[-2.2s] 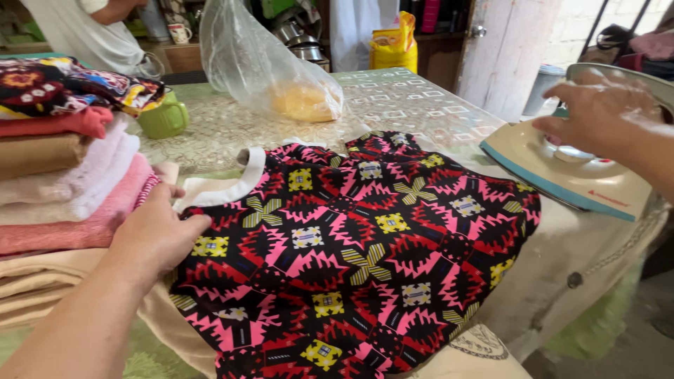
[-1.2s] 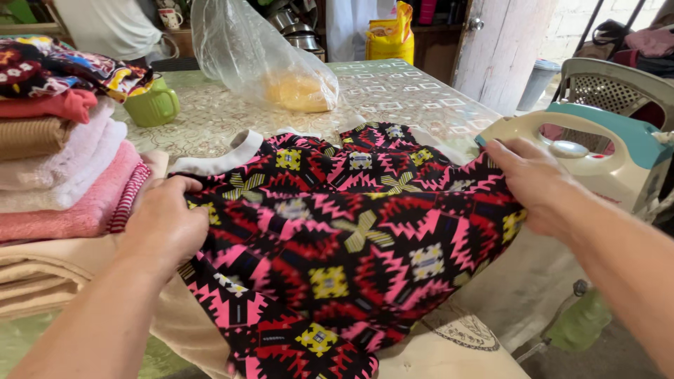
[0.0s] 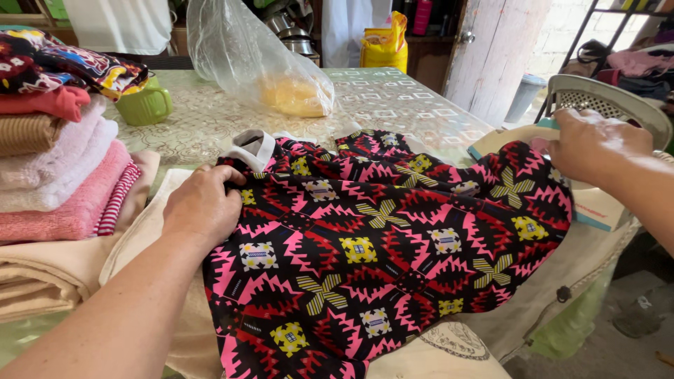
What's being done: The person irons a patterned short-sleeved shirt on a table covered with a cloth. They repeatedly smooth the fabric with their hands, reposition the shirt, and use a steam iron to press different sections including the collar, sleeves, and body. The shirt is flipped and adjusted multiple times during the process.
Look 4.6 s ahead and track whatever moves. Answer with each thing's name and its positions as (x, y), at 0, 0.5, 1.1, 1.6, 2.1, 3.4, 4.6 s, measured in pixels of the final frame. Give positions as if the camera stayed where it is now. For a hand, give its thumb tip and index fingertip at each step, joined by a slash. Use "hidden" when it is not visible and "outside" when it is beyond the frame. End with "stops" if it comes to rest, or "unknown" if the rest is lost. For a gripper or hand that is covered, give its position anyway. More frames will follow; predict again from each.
black, pink and red patterned shirt: (366, 247) (365, 254) (333, 300) (354, 299) (348, 293) (350, 260) (345, 272)
cream and teal clothes iron: (574, 181) (566, 139) (329, 226) (349, 218) (349, 218) (460, 194) (374, 207)
left hand: (232, 194)/(240, 182) (236, 193)/(240, 182) (220, 192)/(237, 168) (243, 190)/(239, 161) (264, 173)/(261, 141) (236, 191)/(230, 160) (233, 184)/(234, 174)
right hand: (544, 144)/(568, 124) (546, 99)/(573, 71) (279, 173)/(308, 188) (447, 191)/(447, 175) (459, 136)/(467, 129) (425, 153)/(441, 161) (328, 177)/(355, 175)

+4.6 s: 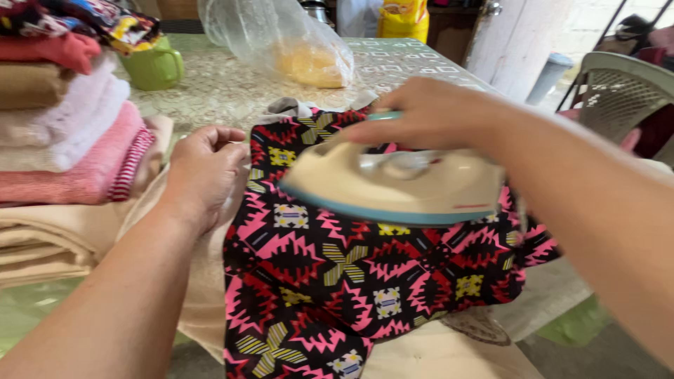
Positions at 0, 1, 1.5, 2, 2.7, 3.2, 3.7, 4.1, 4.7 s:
black, pink and red patterned shirt: (363, 247) (363, 247) (367, 229) (371, 229) (398, 220) (430, 215) (424, 210) (409, 210) (373, 226)
cream and teal clothes iron: (402, 177) (435, 178) (458, 164) (434, 167) (539, 164) (641, 184) (641, 181) (620, 174) (400, 165)
left hand: (249, 147)/(250, 137) (231, 138)/(231, 128) (243, 150)/(240, 145) (253, 139)/(245, 137) (339, 158)/(320, 130) (388, 170)/(352, 128) (331, 136)/(322, 108) (342, 155)/(358, 148) (258, 159)/(270, 132)
right hand: (356, 141)/(381, 142) (387, 138)/(407, 143) (410, 127)/(421, 124) (388, 129)/(405, 131) (497, 120)/(519, 134) (609, 130)/(635, 145) (607, 130)/(628, 138) (582, 128)/(606, 133) (357, 134)/(380, 123)

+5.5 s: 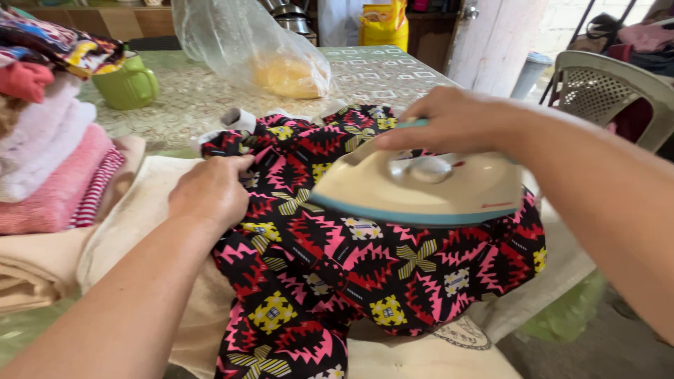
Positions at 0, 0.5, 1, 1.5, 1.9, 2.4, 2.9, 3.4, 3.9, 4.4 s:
black, pink and red patterned shirt: (358, 240) (354, 232) (346, 251) (350, 233) (355, 234) (349, 233) (352, 239) stops
cream and teal clothes iron: (423, 179) (568, 172) (370, 187) (543, 171) (455, 168) (442, 165) (452, 191) (437, 191) (453, 189) (414, 183)
left hand: (234, 183)/(253, 157) (218, 190)/(250, 160) (215, 185)/(248, 159) (210, 188)/(244, 159) (216, 189)/(248, 161) (211, 187)/(243, 161) (214, 191)/(244, 165) (214, 189)/(243, 164) (215, 189)/(245, 165) (210, 184)/(241, 160)
right hand: (389, 146)/(412, 149) (532, 136)/(549, 137) (317, 163)/(346, 136) (506, 135)/(531, 140) (418, 131)/(441, 144) (402, 129)/(434, 135) (409, 157)/(431, 168) (394, 157)/(433, 162) (411, 151)/(443, 162) (363, 154)/(410, 161)

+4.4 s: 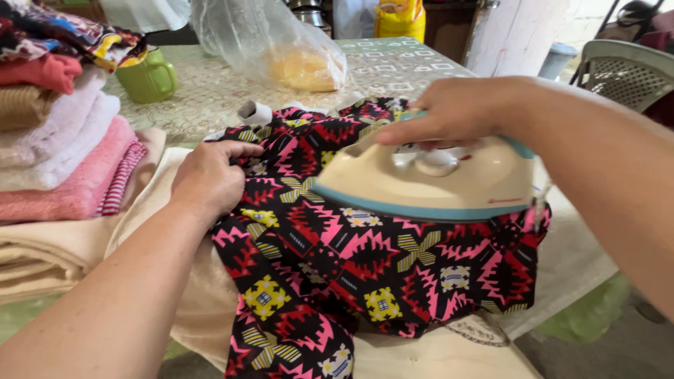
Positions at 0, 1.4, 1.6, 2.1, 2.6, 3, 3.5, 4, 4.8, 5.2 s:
black, pink and red patterned shirt: (363, 234) (361, 229) (361, 230) (365, 224) (364, 225) (358, 217) (368, 210) (365, 208) stops
cream and teal clothes iron: (432, 174) (427, 113) stops
left hand: (228, 175)/(258, 152) (270, 158)/(249, 153) (265, 153)/(242, 152) (255, 129)/(233, 126) (254, 128)/(233, 124) (248, 129)/(208, 79) (261, 177)/(208, 101) (239, 162)/(201, 122) (246, 166)/(210, 124) (249, 166)/(212, 124)
right hand: (381, 144)/(427, 152) (501, 173)/(493, 163) (494, 168)/(486, 158) (465, 145)/(459, 134) (457, 139)/(453, 128) (538, 137)/(541, 118) (515, 177)/(525, 189) (536, 200)/(551, 209) (488, 207)/(522, 197) (491, 211)/(487, 203)

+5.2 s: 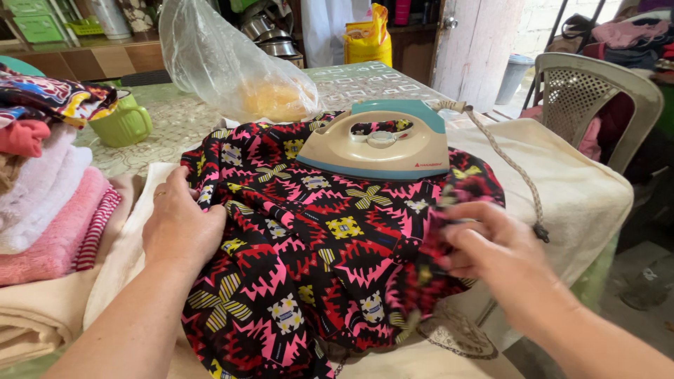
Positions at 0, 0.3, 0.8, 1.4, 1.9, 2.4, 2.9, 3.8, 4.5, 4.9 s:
black, pink and red patterned shirt: (332, 240) (332, 239) (341, 240) (350, 245) (354, 242) (350, 243) (346, 247) (346, 253) (353, 243) (347, 253)
cream and teal clothes iron: (379, 145) (379, 145) (379, 145) (379, 145) (394, 170) (438, 170) (369, 181) (347, 193) (507, 164) (348, 191)
left hand: (218, 207)/(179, 170) (218, 207)/(179, 170) (216, 208)/(180, 169) (241, 195)/(181, 157) (219, 205)/(191, 157) (182, 202)/(172, 164) (198, 206)/(191, 170) (202, 204)/(205, 180) (210, 202)/(217, 188) (210, 201)/(218, 188)
right hand: (453, 230)/(450, 223) (444, 249)/(459, 212) (539, 230)/(543, 232) (394, 117)/(400, 91) (371, 131)/(389, 137) (421, 130)/(438, 141) (343, 146)/(362, 144) (313, 165)/(337, 152) (480, 124)/(510, 135) (325, 159)/(347, 156)

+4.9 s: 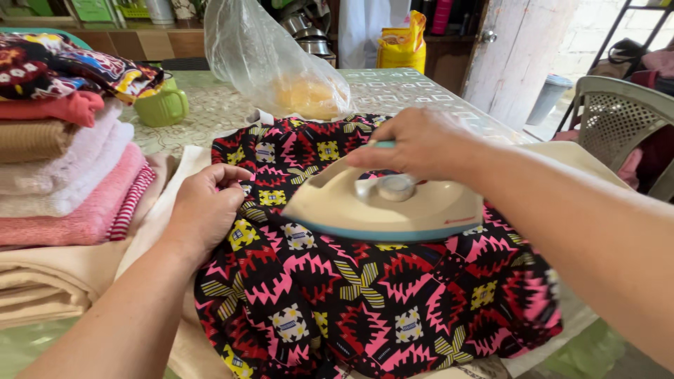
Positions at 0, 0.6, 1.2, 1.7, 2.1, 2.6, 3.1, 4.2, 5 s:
black, pink and red patterned shirt: (369, 258) (371, 244) (376, 247) (388, 230) (392, 231) (390, 236) (390, 239) (364, 259) (372, 248)
cream and teal clothes iron: (390, 198) (577, 185) (614, 157) (614, 157) (614, 157) (613, 188) (615, 137) (366, 189) (357, 179)
left hand: (242, 191)/(250, 179) (235, 188)/(244, 179) (224, 198)/(183, 175) (250, 192)/(254, 192) (264, 149)/(271, 163) (257, 153)/(257, 139) (251, 205)/(230, 177) (212, 195)/(209, 200) (226, 200)/(219, 203)
right hand: (361, 162)/(380, 161) (545, 138)/(575, 144) (470, 190)/(489, 193) (499, 131)/(503, 127) (463, 170)/(472, 143) (558, 150)/(585, 132) (588, 106)/(626, 78) (326, 154)/(346, 149) (513, 176)/(527, 172)

